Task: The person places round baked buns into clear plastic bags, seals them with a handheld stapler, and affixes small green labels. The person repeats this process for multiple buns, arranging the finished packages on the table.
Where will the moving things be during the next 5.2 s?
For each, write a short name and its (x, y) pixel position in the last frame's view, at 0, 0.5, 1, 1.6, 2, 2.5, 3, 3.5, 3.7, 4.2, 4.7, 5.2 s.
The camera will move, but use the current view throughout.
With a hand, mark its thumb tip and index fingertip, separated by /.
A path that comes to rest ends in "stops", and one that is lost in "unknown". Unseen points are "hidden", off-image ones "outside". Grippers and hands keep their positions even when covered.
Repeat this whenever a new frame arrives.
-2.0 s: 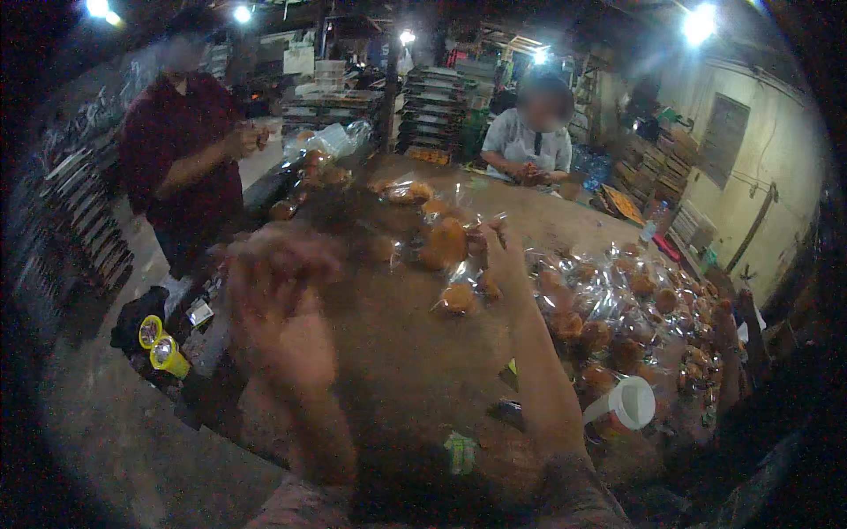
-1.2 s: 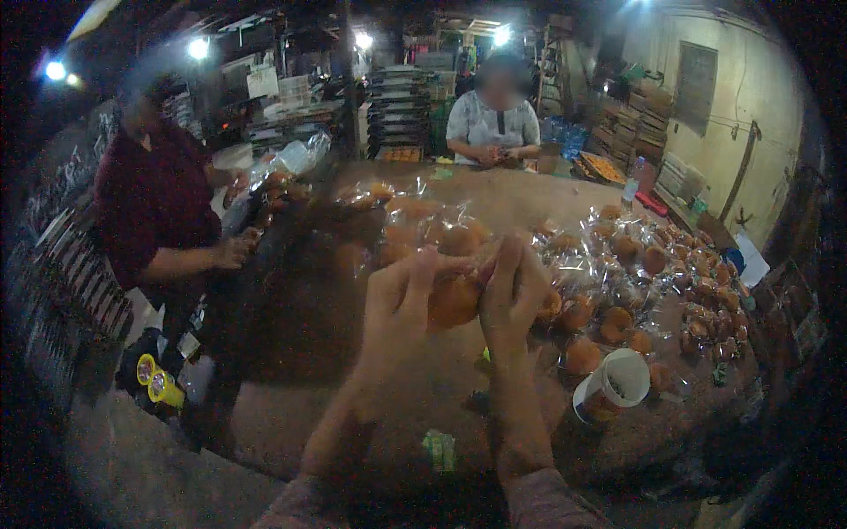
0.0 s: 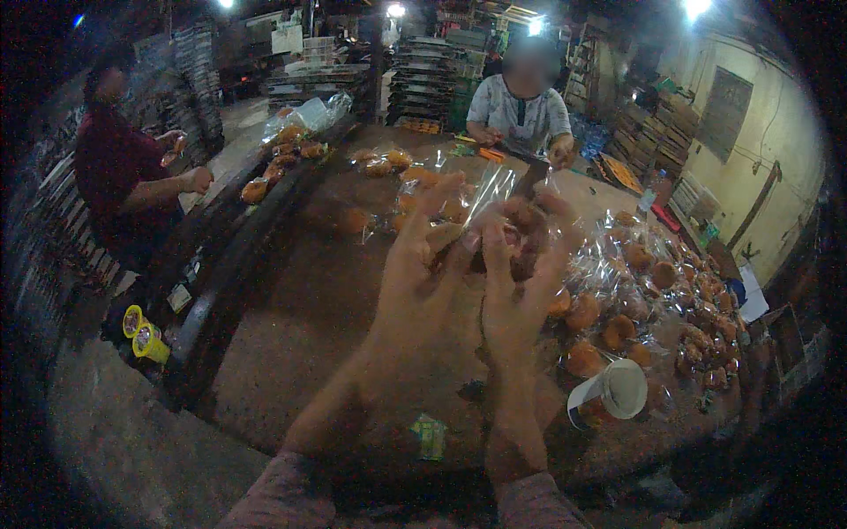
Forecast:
bun in clear plastic bag: (479, 251) (477, 260) (470, 266) (466, 284) (474, 266) (476, 273) (389, 344) (408, 366) (414, 368) (415, 365) (422, 369) (424, 375)
small green label: hidden hidden hidden hidden hidden hidden hidden hidden (451, 425) (418, 344) (427, 347) (431, 352)
left hand: (478, 240)/(477, 197) (472, 232)/(477, 218) (480, 258)/(475, 233) (469, 262)/(471, 249) (475, 242)/(473, 228) (473, 242)/(476, 234) (383, 318)/(386, 316) (404, 345)/(407, 343) (408, 349)/(411, 347) (410, 351)/(414, 347) stops
right hand: (497, 231)/(503, 208) (486, 236)/(492, 214) (501, 245)/(509, 222) (493, 263)/(493, 237) (502, 247)/(502, 233) (491, 241)/(494, 237) (440, 447)/(440, 427) (450, 470)/(439, 458) (471, 428)/(466, 414) (427, 357)/(422, 335) (427, 353)/(429, 346) (469, 345)/(483, 330)

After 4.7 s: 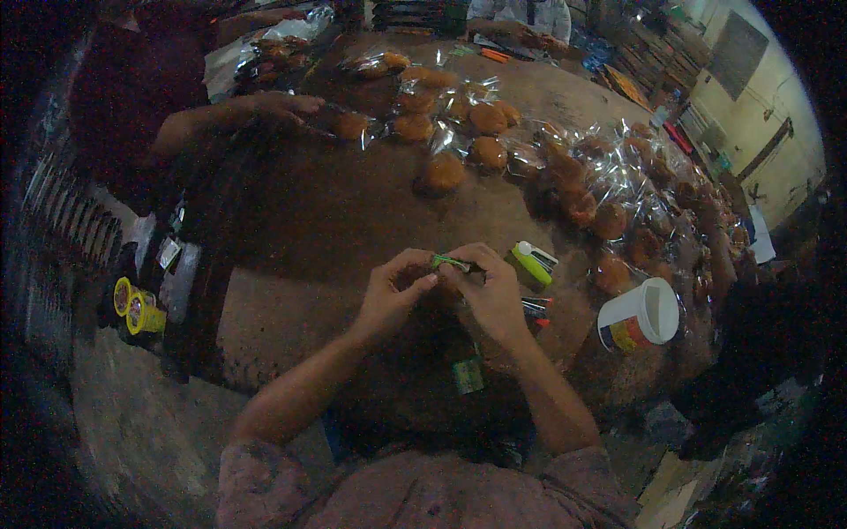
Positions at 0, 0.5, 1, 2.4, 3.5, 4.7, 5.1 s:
bun in clear plastic bag: (445, 287) (446, 294) (433, 271) (415, 258) (422, 258) (424, 273) (419, 271)
small green label: (449, 262) (452, 267) (439, 243) (414, 230) (423, 234) (417, 251) (408, 250)
lime green and white stapler: (533, 262) (522, 254) (539, 219) (467, 193) (505, 259) (498, 276) (496, 276)
left hand: (432, 278)/(436, 267) (434, 271)/(435, 268) (432, 253)/(426, 247) (407, 243)/(406, 239) (418, 245)/(413, 231) (410, 260)/(407, 251) (405, 256)/(405, 248)
right hand: (450, 268)/(451, 261) (494, 257)/(507, 239) (527, 212)/(537, 200) (496, 151)/(469, 162) (497, 270)/(509, 242) (484, 281)/(505, 259) (483, 285)/(501, 265)

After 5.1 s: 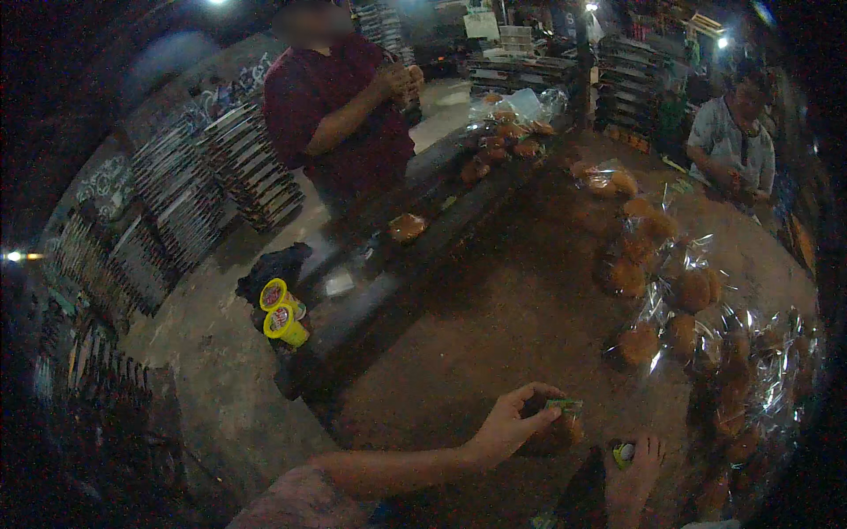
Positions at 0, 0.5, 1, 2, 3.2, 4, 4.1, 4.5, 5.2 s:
bun in clear plastic bag: (562, 428) (564, 429) (562, 434) (591, 395) hidden hidden hidden hidden hidden
small green label: (564, 405) (561, 409) (568, 410) (618, 375) hidden hidden hidden hidden hidden
left hand: (558, 411)/(562, 399) (559, 412)/(563, 399) (553, 416)/(563, 400) (529, 380)/(534, 361) (517, 362)/(519, 346) (579, 357)/(580, 332) (682, 375)/(684, 349) (746, 462)/(762, 457) (728, 480)/(740, 463)
right hand: (606, 456)/(632, 445) (609, 455)/(636, 440) (608, 455)/(635, 430) (569, 429)/(571, 408) (572, 440)/(584, 422) outside/(593, 507) unknown

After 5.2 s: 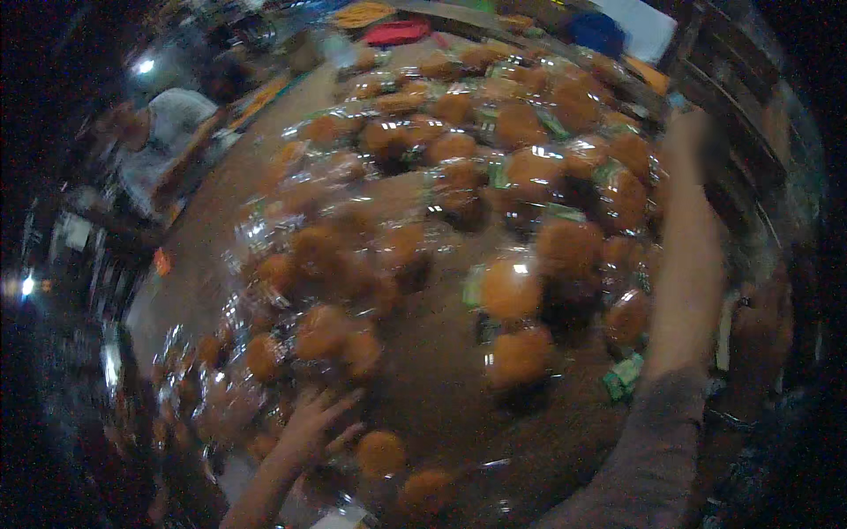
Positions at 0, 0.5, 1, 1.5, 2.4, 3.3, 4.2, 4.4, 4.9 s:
stack of green labels: (678, 102) (317, 226) outside hidden hidden outside outside outside outside
left hand: (358, 431)/(358, 398) (248, 477)/(253, 423) outside/(213, 525) (220, 528)/outside (236, 513)/(257, 510) outside outside outside (243, 528)/(258, 519)
right hand: (669, 99)/(686, 102) (404, 394)/(437, 328) outside outside outside outside (168, 466)/(165, 459) (218, 523)/(213, 515) outside

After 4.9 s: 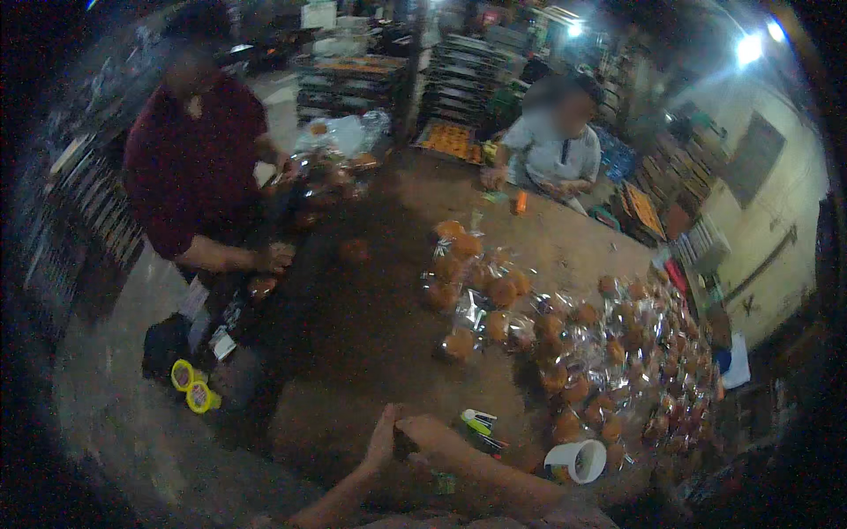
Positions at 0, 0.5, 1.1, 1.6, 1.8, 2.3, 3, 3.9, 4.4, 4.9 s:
stack of green labels: (383, 449) (419, 434) (419, 428) (431, 430) (436, 439) (439, 446) (440, 450) (421, 423) (406, 417) (390, 410)
left hand: (386, 408)/(405, 411) (368, 367)/(379, 361) (418, 413)/(417, 386) (430, 449)/(437, 418) (434, 458)/(449, 418) (448, 441)/(455, 430) (433, 436)/(445, 443) (413, 415)/(429, 419) (416, 425)/(431, 418) (369, 470)/(368, 436)
right hand: (403, 458)/(395, 427) (414, 449)/(417, 413) (486, 443)/(498, 419) (454, 458)/(449, 437) (452, 460)/(437, 441) (446, 461)/(443, 452) (445, 464)/(447, 453) (456, 492)/(453, 483) (431, 455)/(428, 431) (419, 376)/(426, 353)

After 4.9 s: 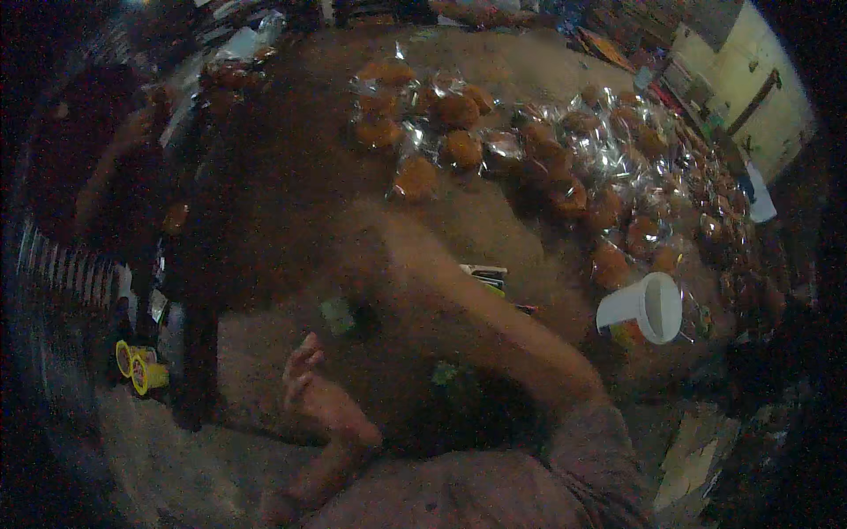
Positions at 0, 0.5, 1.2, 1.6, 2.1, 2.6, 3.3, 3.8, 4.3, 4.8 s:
bun in clear plastic bag: (416, 177) (415, 181) (505, 193) (539, 208) hidden hidden (533, 154) (531, 146) (536, 146) (519, 143)
left hand: (323, 415)/(307, 359) (391, 224)/(376, 204) (461, 157)/(500, 163) (426, 128)/(485, 153) (430, 140)/(456, 144) (459, 150)/(461, 128) (517, 122)/(519, 100) (519, 106)/(522, 98) (531, 123)/(521, 106) (520, 113)/(509, 100)
right hand: (373, 249)/(375, 214) (435, 157)/(437, 151) (549, 118)/(536, 129) (596, 127)/(572, 122) (481, 164)/(497, 94) (538, 134)/(506, 119) (537, 125)/(563, 96) (540, 117)/(548, 94) stops

